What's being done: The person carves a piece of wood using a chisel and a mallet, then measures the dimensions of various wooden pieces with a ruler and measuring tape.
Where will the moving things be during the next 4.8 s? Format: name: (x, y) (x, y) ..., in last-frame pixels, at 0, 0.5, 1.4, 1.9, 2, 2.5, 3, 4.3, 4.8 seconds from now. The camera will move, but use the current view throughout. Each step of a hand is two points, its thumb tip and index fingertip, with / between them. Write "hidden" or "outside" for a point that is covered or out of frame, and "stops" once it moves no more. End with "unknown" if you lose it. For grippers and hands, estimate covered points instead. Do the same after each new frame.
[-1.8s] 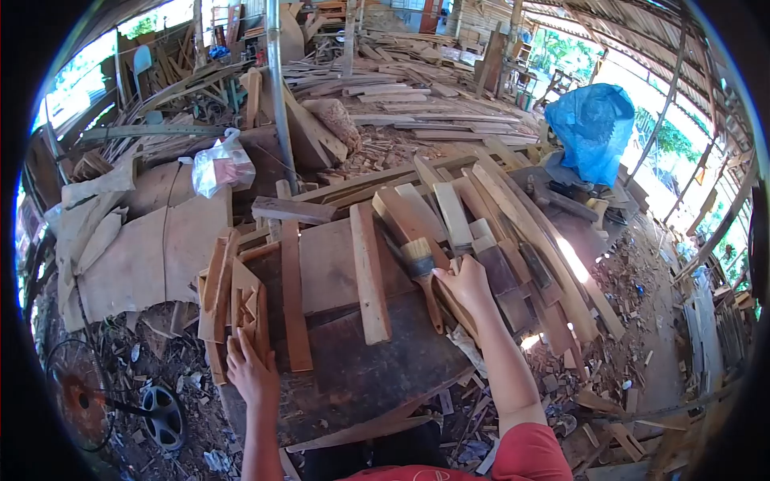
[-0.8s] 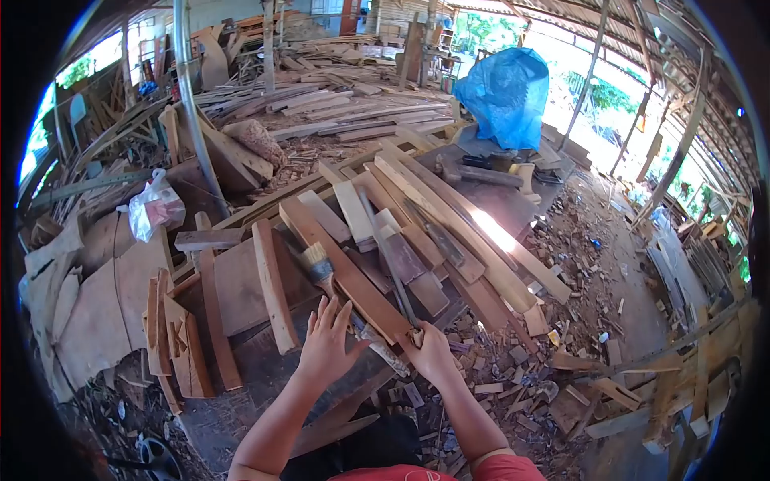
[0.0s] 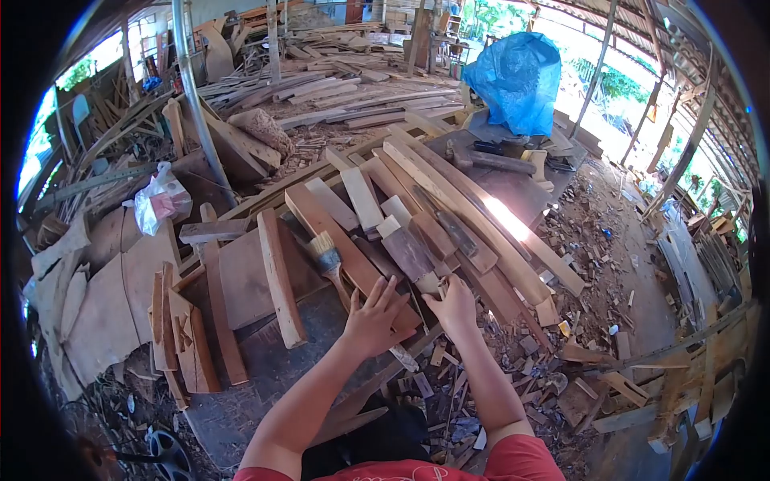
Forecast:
metal saw blade with handle: (416, 250) (412, 240) (451, 159) (452, 164) (458, 165) (457, 168) (457, 174) stops
wood stick wrapped in purple sandpaper: (408, 254) (402, 251) (450, 178) (454, 180) stops
pale flat wooden slat: hidden (403, 213) (403, 213) (412, 207) (413, 207) (374, 222) (369, 237) (394, 224) (406, 221)
left hand: (411, 333)/(405, 294) (410, 332)/(404, 293) (427, 274)/(412, 260) (454, 263)/(409, 228) (453, 258)/(406, 228) (359, 255)/(357, 259) (307, 258)/(346, 273) (415, 262)/(406, 259) (371, 209)/(366, 202)
right hand: (426, 297)/(444, 283) (422, 294)/(439, 281) (465, 206)/(481, 201) (468, 207)/(482, 203) (467, 207)/(482, 204) (468, 208)/(483, 207) (465, 212)/(482, 208) stops

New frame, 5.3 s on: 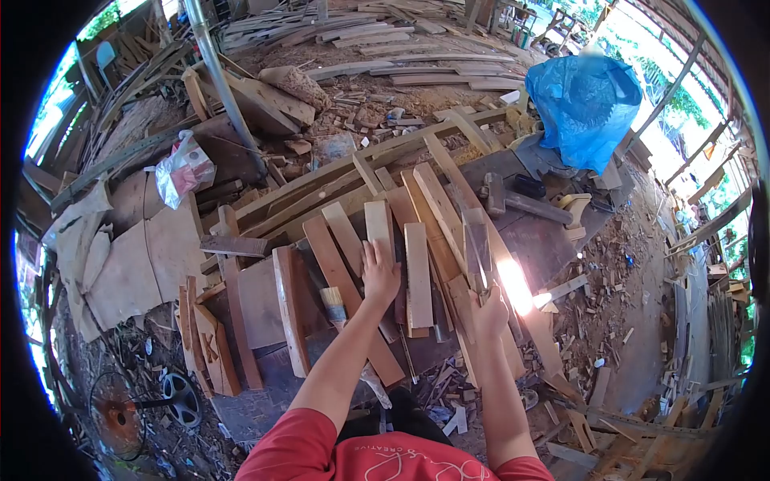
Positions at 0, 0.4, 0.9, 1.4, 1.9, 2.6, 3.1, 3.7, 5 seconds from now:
metal saw blade with handle: (478, 253) (477, 252) (477, 254) (477, 252) (476, 257) (430, 270) (438, 265) (438, 267) hidden
left hand: (397, 264)/(375, 238) (369, 244)/(367, 238) (362, 269)/(364, 245) (351, 276)/(349, 253) (321, 348)/(295, 323) (312, 367)/(284, 342) (312, 365)/(283, 341) (308, 365)/(270, 343) (268, 365)/(255, 339)
right hand: (473, 294)/(494, 284) (473, 294)/(494, 284) (474, 294)/(493, 285) (473, 294)/(492, 286) (471, 295)/(489, 292) (417, 313)/(438, 305) (434, 315)/(457, 305) (423, 322)/(449, 313) (421, 323)/(446, 312)

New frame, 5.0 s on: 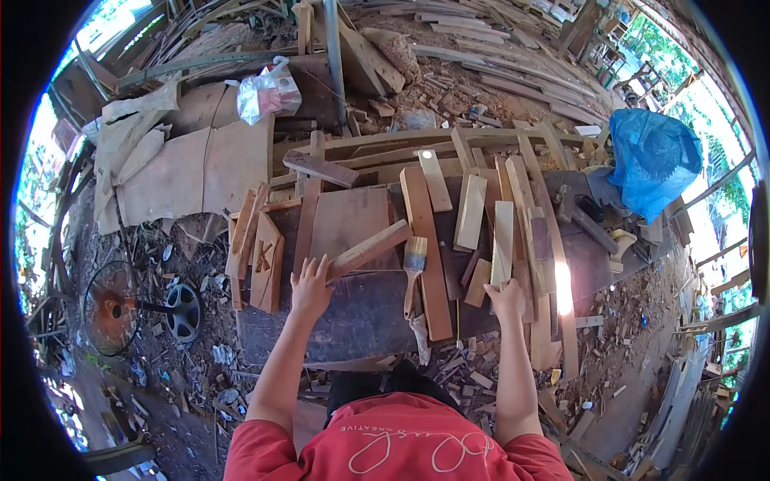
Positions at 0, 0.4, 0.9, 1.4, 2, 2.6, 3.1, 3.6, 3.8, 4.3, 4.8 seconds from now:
metal saw blade with handle: hidden hidden (503, 250) (496, 255) (488, 258) (416, 273) (396, 278) (374, 283) (389, 301) (452, 325) (467, 323)
pale flat wooden slat: (503, 243) (506, 245) (494, 244) (491, 244) (484, 248) (411, 276) (399, 292) (361, 303) (353, 315) (326, 310) (337, 308)
thick brown wooden bar: (360, 253) (355, 257) (359, 256) (357, 264) (355, 267) (346, 276) (338, 303) (347, 355) stops
left hand: (326, 288)/(324, 258) (361, 271)/(356, 238) (361, 270)/(359, 239) (362, 277)/(361, 246) (362, 280)/(360, 248) (359, 287)/(358, 258) (345, 312)/(344, 291) (351, 351)/(324, 302) (344, 352)/(321, 314) (342, 325)/(345, 301) (346, 309)/(349, 306)
right hand: (487, 288)/(508, 286) (484, 285)/(504, 285) (482, 286)/(502, 285) (481, 286)/(500, 282) (479, 293)/(497, 288) (446, 316)/(458, 309) (432, 331)/(441, 317) (357, 366)/(362, 358) (357, 363)/(364, 363) (410, 368)/(407, 370) (422, 363)/(420, 363)

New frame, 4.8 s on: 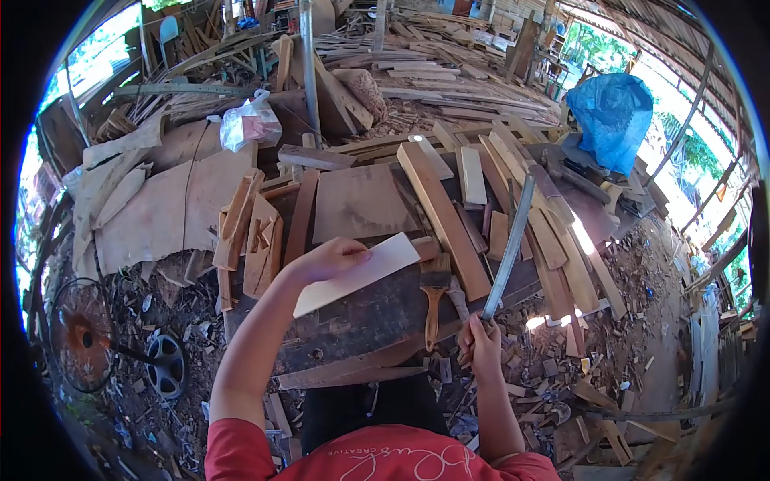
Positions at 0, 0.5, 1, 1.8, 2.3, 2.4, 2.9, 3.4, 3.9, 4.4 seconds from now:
metal saw blade with handle: (511, 247) (486, 244) (443, 245) (447, 252) (466, 249) (486, 246) (558, 259) (552, 249) (549, 255) (553, 257)
pale flat wooden slat: (355, 274) (350, 259) (350, 264) (350, 265) (357, 258) (376, 249) (506, 218) stops
pale flat wooden slat: (473, 177) (473, 177) (473, 177) (473, 177) (473, 177) (473, 177) (473, 177) (474, 170) (472, 175) (476, 159)
left hand: (371, 254)/(372, 261) (381, 243)/(373, 240) (395, 265)/(372, 242) (394, 274)/(374, 238) (399, 269)/(384, 235) (416, 266)/(410, 229) (507, 237)/(525, 229) (490, 203)/(479, 179) (484, 200)/(466, 192) (480, 173)/(475, 174)
right hand: (474, 316)/(471, 321) (474, 319)/(469, 317) (453, 320)/(450, 320) (455, 327)/(452, 322) (471, 325)/(468, 317) (484, 322)/(480, 315) (538, 322)/(535, 315) (535, 311)/(532, 305) (535, 321)/(532, 314) (538, 323)/(535, 316)

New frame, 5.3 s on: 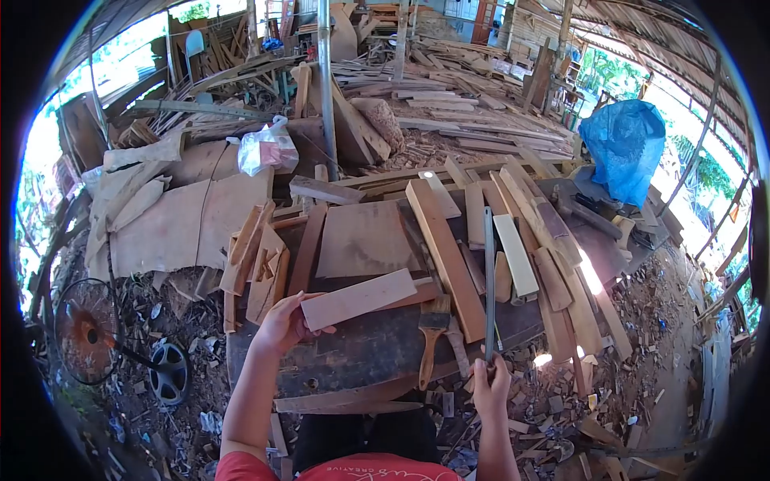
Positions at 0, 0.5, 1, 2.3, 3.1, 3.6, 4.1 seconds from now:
metal saw blade with handle: (490, 284) (445, 285) (442, 291) (446, 247) (440, 246) stops
pale flat wooden slat: (359, 299) (341, 288) (350, 299) (389, 295) (395, 296) stops
left hand: (301, 292)/(328, 297) (318, 308)/(303, 289) (323, 325)/(311, 299) (441, 301)/(420, 260) (436, 299)/(420, 280) stops
right hand: (478, 363)/(481, 353) (447, 366)/(453, 353) (446, 370)/(451, 359) (455, 308)/(461, 319) (452, 303)/(459, 313) stops

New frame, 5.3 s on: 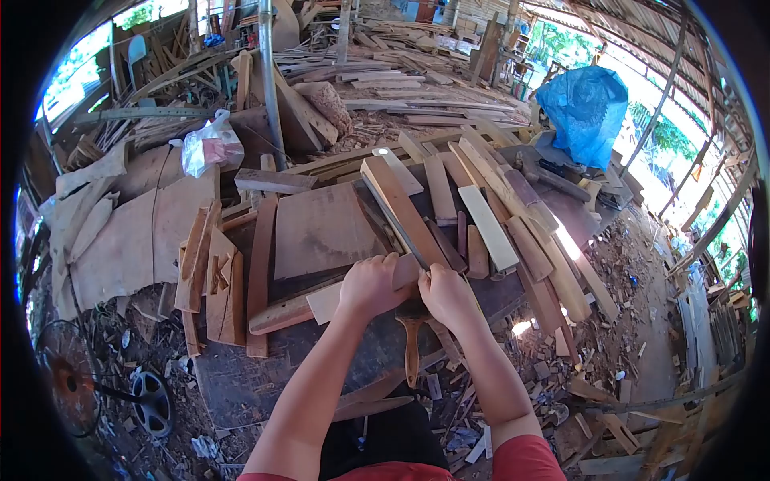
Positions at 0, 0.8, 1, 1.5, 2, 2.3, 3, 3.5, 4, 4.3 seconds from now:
metal saw blade with handle: (396, 220) (391, 227) (401, 241) (436, 309) (403, 248) (401, 248) (434, 307) (439, 301) (418, 267) (396, 235)
right hand: (423, 272)/(434, 282) (421, 281)/(431, 286) (433, 298)/(443, 303) (461, 359)/(472, 360) (435, 303)/(446, 308) (433, 307)/(443, 311) (460, 375)/(472, 374) (471, 366)/(482, 371) (449, 332)/(460, 338) (428, 291)/(437, 298)

